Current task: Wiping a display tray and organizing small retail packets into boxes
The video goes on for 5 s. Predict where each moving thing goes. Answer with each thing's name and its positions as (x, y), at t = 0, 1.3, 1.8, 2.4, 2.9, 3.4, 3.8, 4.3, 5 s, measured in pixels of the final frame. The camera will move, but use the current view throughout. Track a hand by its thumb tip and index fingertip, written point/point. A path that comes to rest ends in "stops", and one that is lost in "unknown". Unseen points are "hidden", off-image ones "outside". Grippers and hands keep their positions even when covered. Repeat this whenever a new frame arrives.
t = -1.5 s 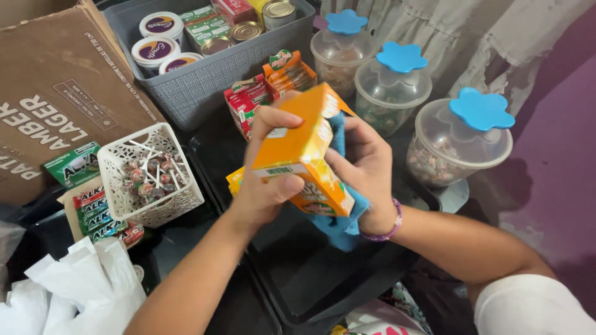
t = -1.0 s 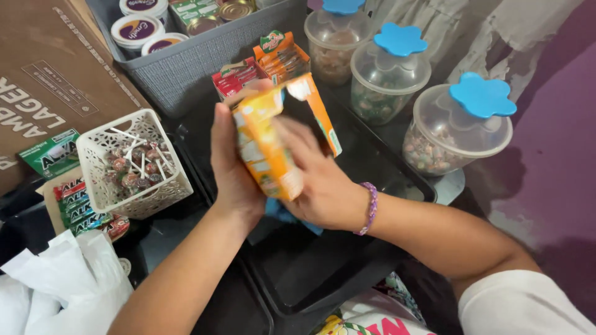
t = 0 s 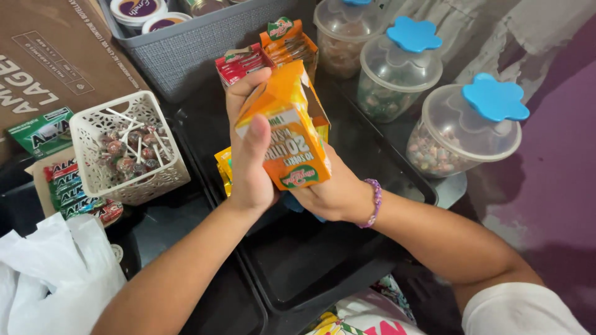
orange cardboard display box: (289, 130) (305, 100) (273, 94) (270, 88) (262, 82) (290, 74) (296, 76) (350, 137) (331, 120)
blue cleaning cloth: (294, 203) (356, 91) (317, 78) (322, 82) (285, 118) (335, 195) (392, 180) (399, 205) (370, 179)
left hand: (256, 119)/(265, 75) (316, 128)/(283, 33) (300, 141)/(321, 83) (283, 95)/(245, 44) (260, 88)/(224, 27) (296, 118)/(313, 94) (288, 121)/(320, 87) (354, 175)/(384, 159) (295, 156)/(300, 144)
right hand: (275, 172)/(268, 164) (353, 106)/(355, 62) (337, 118)/(312, 81) (294, 174)/(293, 116) (283, 147)/(283, 99) (316, 104)/(298, 99) (366, 145)/(370, 131) (373, 196)/(385, 185) (354, 178)/(354, 154)

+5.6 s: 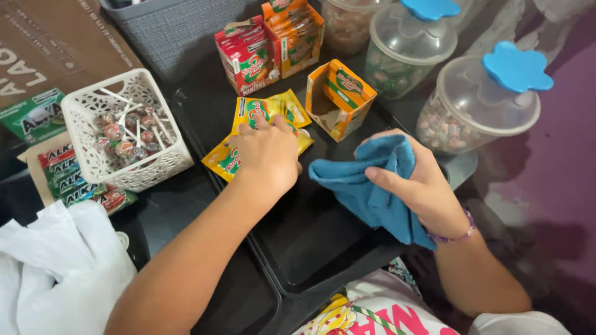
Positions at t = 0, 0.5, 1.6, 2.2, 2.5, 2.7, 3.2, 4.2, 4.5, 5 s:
blue cleaning cloth: (374, 189) (376, 168) (396, 150) (411, 120) (377, 152) (376, 220) (364, 194) (371, 212) (371, 223) (355, 226)
yellow drink mix packet: hidden hidden hidden (400, 109) (445, 166) (418, 146) (364, 83) (395, 134) (407, 182) (408, 150)
yellow drink mix packet: (255, 114) (260, 112) (238, 118) stops
left hand: (292, 148)/(275, 121) (300, 174)/(288, 130) (276, 135)/(273, 147) (396, 158)/(386, 108) (470, 296)/(453, 152) (427, 197)/(432, 140) (337, 120)/(367, 70) (381, 128)/(377, 116) (410, 159)/(390, 151) (388, 164)/(365, 159)
right hand: (365, 172)/(366, 144) (365, 155)/(358, 118) (382, 145)/(379, 100) (419, 232)/(396, 132) (436, 198)/(395, 146) (406, 184)/(388, 152) (414, 149)/(367, 131) (393, 169)/(376, 139) (461, 143)/(385, 106) (383, 179)/(363, 174)

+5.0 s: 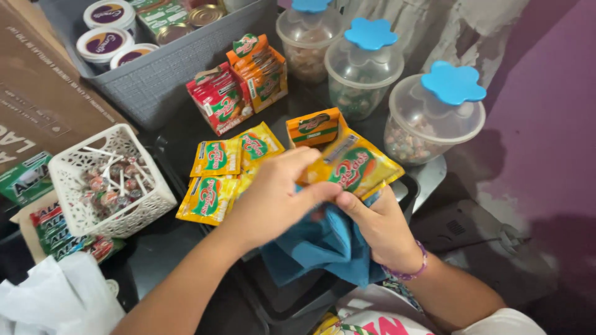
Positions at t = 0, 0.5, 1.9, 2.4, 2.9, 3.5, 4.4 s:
blue cleaning cloth: (321, 244) (309, 218) (303, 217) (304, 216) (303, 221) (317, 225) (306, 232)
yellow drink mix packet: (352, 169) (324, 99) (317, 125) (315, 133) stops
yellow drink mix packet: hidden hidden hidden hidden hidden (235, 198) (324, 197)
left hand: (338, 184)/(319, 182) (319, 108)/(308, 103) (317, 119)/(316, 108) (328, 111)/(315, 115) (300, 96)/(301, 90) (234, 164)/(227, 152) (364, 251)/(347, 199)
right hand: (339, 197)/(326, 194) (313, 231)/(310, 225) (312, 237)/(305, 224) (312, 236)/(298, 208) (320, 222)/(308, 204) (343, 200)/(339, 187) (361, 185)/(313, 189)

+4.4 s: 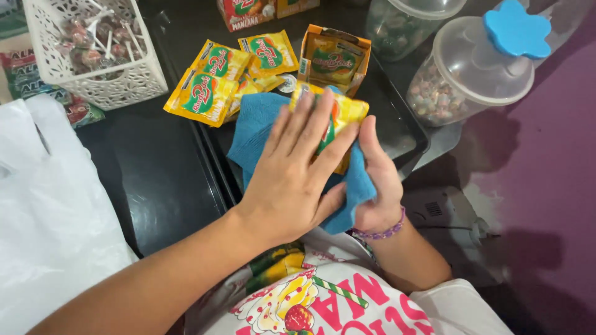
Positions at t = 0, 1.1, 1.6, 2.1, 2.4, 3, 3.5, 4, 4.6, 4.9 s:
blue cleaning cloth: (298, 154) (296, 137) (295, 139) (312, 190) (310, 186) (299, 167) (292, 170) (300, 162) (311, 154) (295, 152)
yellow drink mix packet: (328, 121) (349, 150) (350, 161) (332, 147) (340, 100) (337, 46) (335, 64) stops
yellow drink mix packet: (200, 97) (200, 97) (200, 97) (200, 97) (200, 97) hidden hidden (217, 62) (327, 143) (332, 158)
left hand: (354, 186)/(354, 124) (361, 194)/(352, 120) (333, 180)/(347, 137) (329, 146)/(296, 130) (339, 96)/(295, 96) (332, 39)/(328, 22) (270, 36)/(262, 21) (224, 94)/(211, 46) (363, 218)/(357, 121) (361, 202)/(363, 131)
right hand: (372, 119)/(319, 110) (382, 119)/(335, 107) (370, 121)/(325, 106) (315, 186)/(313, 139) (322, 157)/(320, 155) (309, 175)/(310, 178) (310, 172)/(308, 162) (345, 132)/(322, 123) (398, 126)/(330, 101) (385, 126)/(320, 123)

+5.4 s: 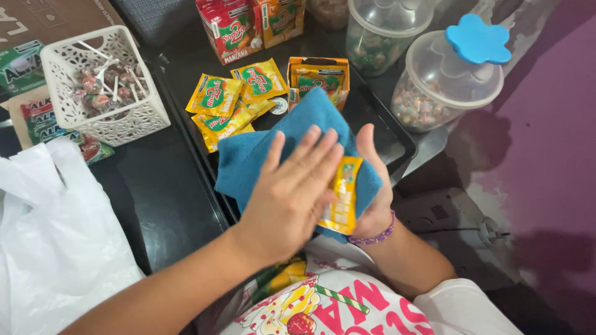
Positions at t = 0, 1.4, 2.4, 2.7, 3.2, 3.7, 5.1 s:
blue cleaning cloth: (293, 154) (295, 176) (290, 178) (276, 167) (281, 171) (284, 167) (300, 177)
yellow drink mix packet: (337, 194) (331, 52) (319, 83) (319, 83) (319, 83) (319, 83) hidden
yellow drink mix packet: (214, 96) (214, 96) (291, 138) (317, 152) (327, 172) (339, 184) (321, 75)
left hand: (335, 198)/(341, 148) (324, 35)/(323, 30) (234, 104)/(233, 84) (321, 188)/(337, 147) (342, 200)/(349, 164) (350, 215)/(342, 154) (313, 55)/(319, 52)
right hand: (368, 130)/(308, 134) (350, 137)/(299, 139) (351, 139)/(305, 142) (358, 140)/(314, 149) (361, 142)/(319, 158) (362, 144)/(310, 150) (362, 144)/(310, 146)

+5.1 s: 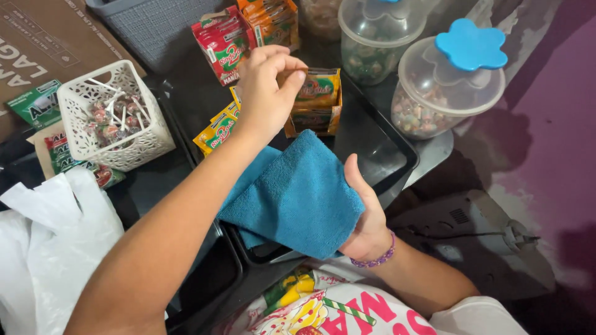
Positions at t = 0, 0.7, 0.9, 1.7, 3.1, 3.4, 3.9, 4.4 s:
blue cleaning cloth: (293, 195) (293, 195) (291, 198) (297, 198) (275, 186) (271, 184) (297, 196) (305, 193)
yellow drink mix packet: (214, 137) (214, 137) hidden hidden (348, 193) (349, 220) (309, 73) (320, 100)
left hand: (300, 74)/(305, 71) (309, 98)/(309, 63) (305, 89)/(297, 49) (250, 135)/(244, 108) (365, 236)/(346, 159) (337, 232)/(337, 181) (311, 75)/(307, 74) (316, 108)/(315, 89)
right hand: (354, 159)/(302, 163) (352, 158)/(301, 158) (352, 158)/(303, 160) (349, 155)/(302, 164) (377, 188)/(344, 153) (388, 165)/(318, 189) (373, 158)/(310, 155) (369, 157)/(309, 152)

